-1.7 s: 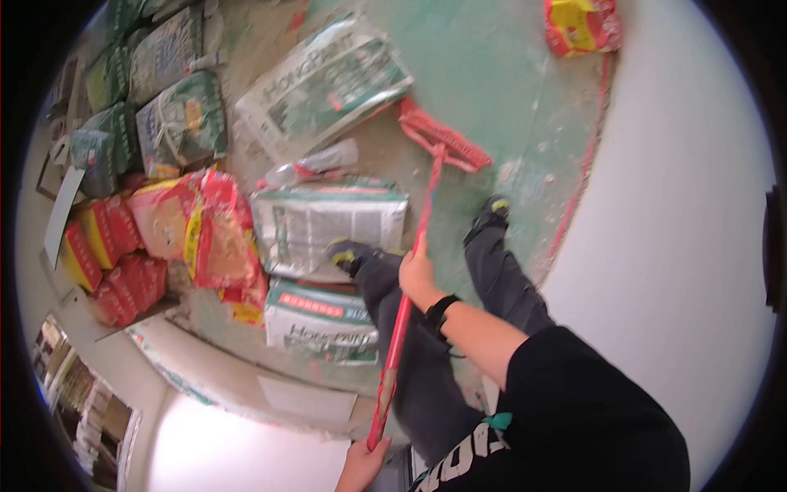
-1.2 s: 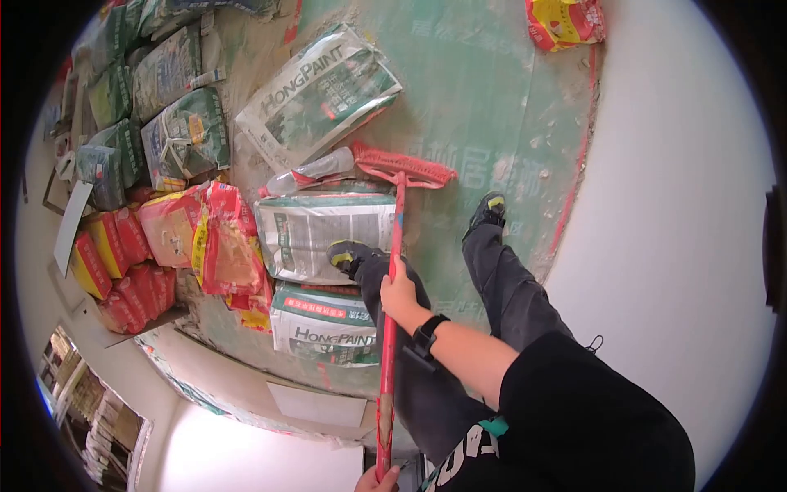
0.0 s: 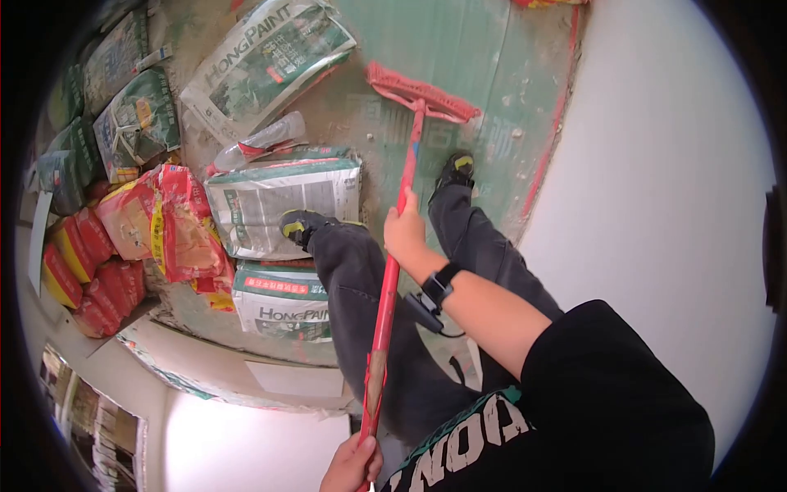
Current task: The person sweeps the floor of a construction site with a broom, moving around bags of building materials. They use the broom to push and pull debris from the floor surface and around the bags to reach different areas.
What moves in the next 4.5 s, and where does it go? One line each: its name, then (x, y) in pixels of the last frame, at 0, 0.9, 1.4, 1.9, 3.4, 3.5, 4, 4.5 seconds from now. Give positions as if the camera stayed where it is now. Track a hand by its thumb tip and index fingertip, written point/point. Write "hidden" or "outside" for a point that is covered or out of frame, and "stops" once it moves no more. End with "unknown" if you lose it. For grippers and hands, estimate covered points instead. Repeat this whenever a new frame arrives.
red push broom: (406, 180) (416, 155) outside outside outside hidden hidden hidden
left hand: (371, 438)/(377, 454) (375, 435)/(378, 430) (475, 223)/(461, 227) (367, 261)/(348, 251) outside outside outside unknown
right hand: (389, 212)/(405, 194) (404, 189)/(421, 172) (353, 20)/(366, 9) (384, 23)/(381, 7) unknown

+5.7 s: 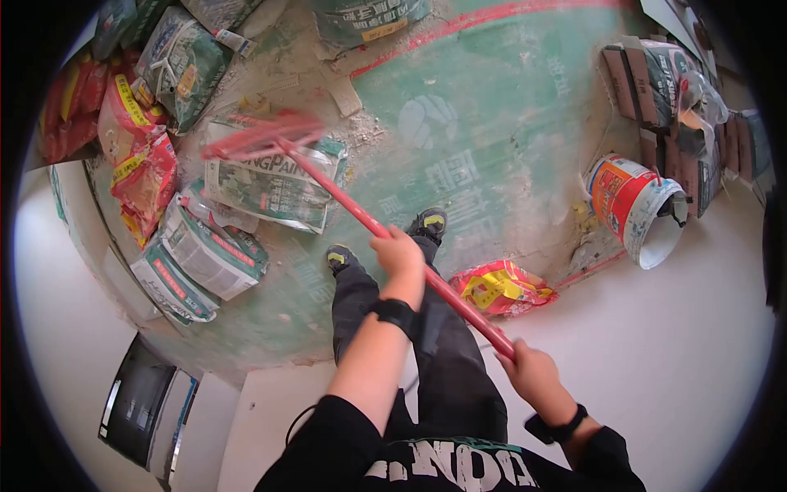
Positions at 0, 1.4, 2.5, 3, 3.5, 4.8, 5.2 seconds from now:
red push broom: (341, 197) (320, 165) (376, 190) (430, 199) (322, 174) (439, 171) (431, 174)
left hand: (390, 224)/(385, 237) (355, 185)/(343, 194) (407, 216)/(396, 219) (483, 283)/(469, 279) (384, 197)/(384, 204) (466, 208)/(464, 224) (474, 215)/(471, 226)
right hand: (502, 357)/(518, 354) (473, 313)/(490, 310) (472, 362)/(484, 362) (513, 406)/(523, 410) (495, 313)/(511, 310) (504, 357)/(509, 358) (518, 347)/(526, 348)

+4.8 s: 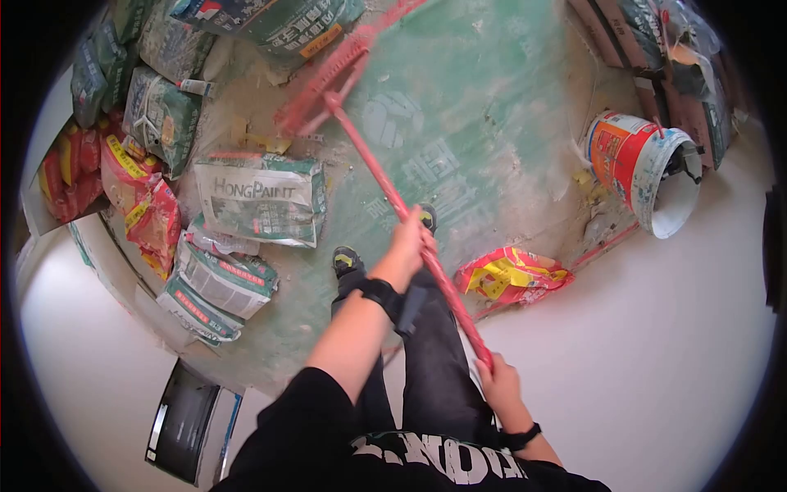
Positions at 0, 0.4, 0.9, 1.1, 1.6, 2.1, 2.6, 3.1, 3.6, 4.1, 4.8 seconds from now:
red push broom: (379, 175) (377, 178) (314, 190) (312, 191) (225, 166) (232, 199) (251, 171) (251, 175) (252, 172) (238, 205) (236, 194)
left hand: (419, 206)/(419, 225) (430, 212)/(430, 225) (365, 234)/(362, 246) (369, 245)/(362, 262) (270, 170)/(262, 186) (273, 220)/(277, 230) (294, 188)/(297, 199) (295, 188)/(293, 195) (296, 201)/(305, 214) (275, 211)/(287, 226) (268, 214)/(288, 241)
right hand: (479, 363)/(489, 364) (492, 352)/(505, 353) (415, 378)/(429, 378) (436, 395)/(450, 395) (335, 319)/(350, 321) (375, 369)/(390, 362) (373, 329)/(386, 326) (358, 322)/(372, 320) (418, 355)/(430, 356) (385, 357)/(395, 348) (335, 459)/(355, 422)

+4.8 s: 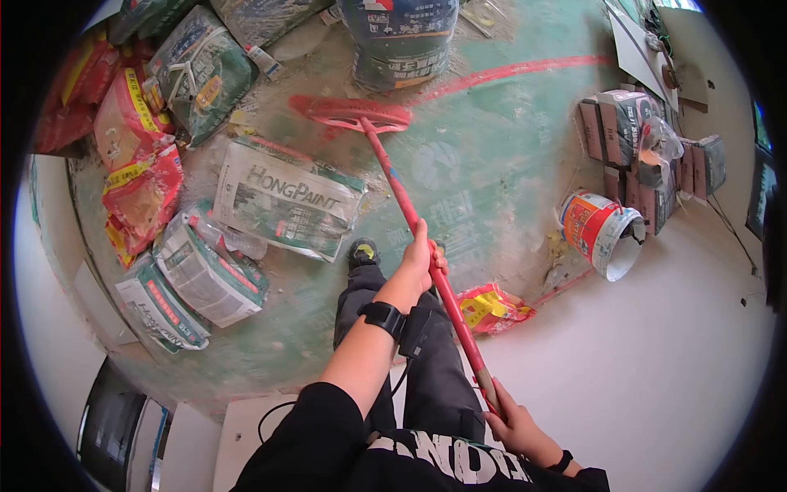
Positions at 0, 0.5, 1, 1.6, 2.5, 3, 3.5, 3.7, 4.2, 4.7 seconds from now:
red push broom: (401, 193) (385, 203) (397, 200) (343, 207) (280, 195) (293, 188) (286, 184) (285, 198) (270, 203) (306, 244)
left hand: (420, 219)/(433, 246) (459, 260)/(451, 262) (398, 259)/(392, 277) (308, 442)/(292, 433) (254, 414)/(253, 416) (233, 427)/(230, 432) (342, 479)/(339, 483) (382, 440)/(378, 448) (394, 410)/(388, 419) (402, 446)/(397, 453)
right hand: (486, 418)/(497, 381) (516, 431)/(513, 367) (542, 260)/(510, 246) (312, 267)/(311, 274) (278, 210)/(280, 219) (285, 210)/(283, 224) (280, 216)/(280, 232) (273, 238)/(281, 249) (288, 218)/(294, 211) (325, 262)/(332, 257)

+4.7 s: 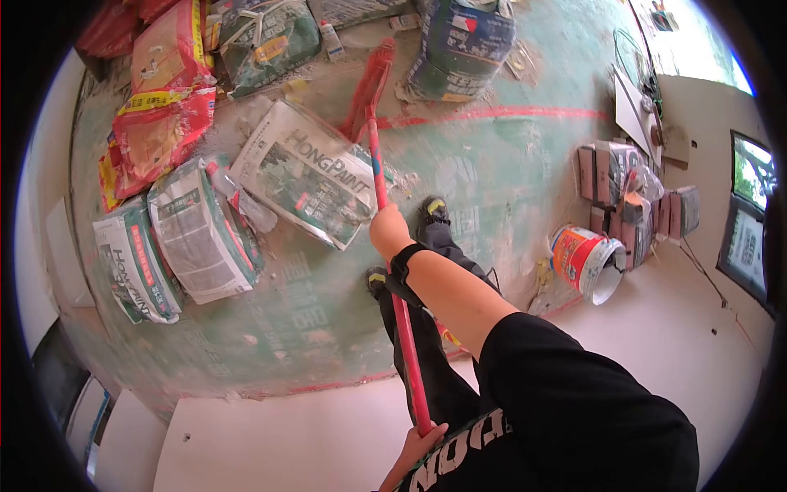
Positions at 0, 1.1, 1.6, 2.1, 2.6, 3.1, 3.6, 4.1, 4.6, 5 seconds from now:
red push broom: (380, 187) (410, 185) (451, 240) (465, 204) (476, 243) (451, 252) (380, 328) (417, 328) (344, 340) (295, 355)
left hand: (445, 424)/(438, 436) (455, 382)/(450, 391) (463, 444)/(454, 451) (491, 405)/(483, 419) (479, 420)/(471, 431) (415, 436)/(408, 442) (317, 474)/(309, 474) (352, 465)/(346, 467) (260, 455)/(253, 452) (199, 449)/(197, 449)
right hand: (381, 218)/(388, 215) (392, 198)/(392, 207) (440, 258)/(440, 271) (443, 215)/(441, 226) (461, 259)/(458, 269) (433, 257)/(425, 270) (367, 331)/(359, 342) (398, 320)/(408, 316) (330, 333)/(342, 331) (280, 347)/(288, 346)

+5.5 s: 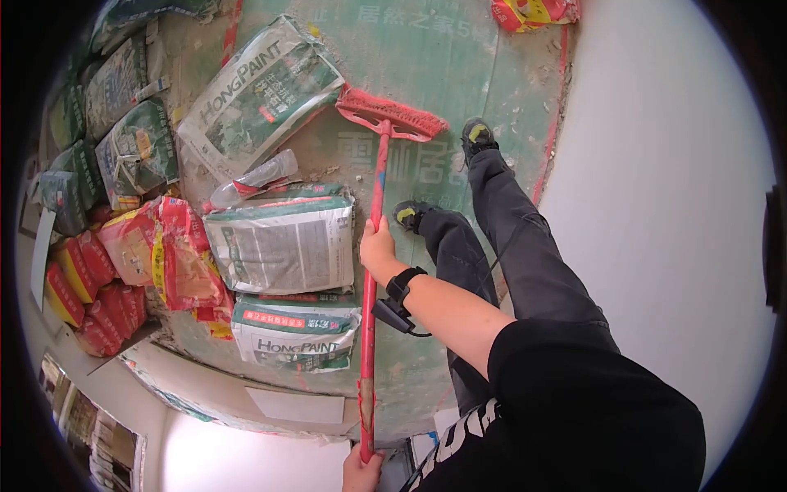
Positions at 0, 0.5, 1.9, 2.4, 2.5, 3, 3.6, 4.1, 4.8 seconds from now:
red push broom: (378, 203) (421, 180) outside (399, 180) (407, 214) (414, 261) (324, 279) (358, 306) (344, 281)
left hand: (380, 450)/(380, 450) (406, 443)/(404, 435) (593, 173)/(589, 178) (455, 387)/(449, 387) (450, 410)/(444, 410) (391, 446)/(388, 446) (292, 472)/(290, 472) outside (381, 466)/(381, 471)
right hand: (369, 220)/(384, 212) (417, 189)/(420, 186) (386, 23)/(391, 3) (408, 195)/(421, 172) (411, 228)/(425, 206) (395, 278)/(413, 259) (302, 292)/(324, 278) (345, 318)/(366, 296) (348, 296)/(361, 267)

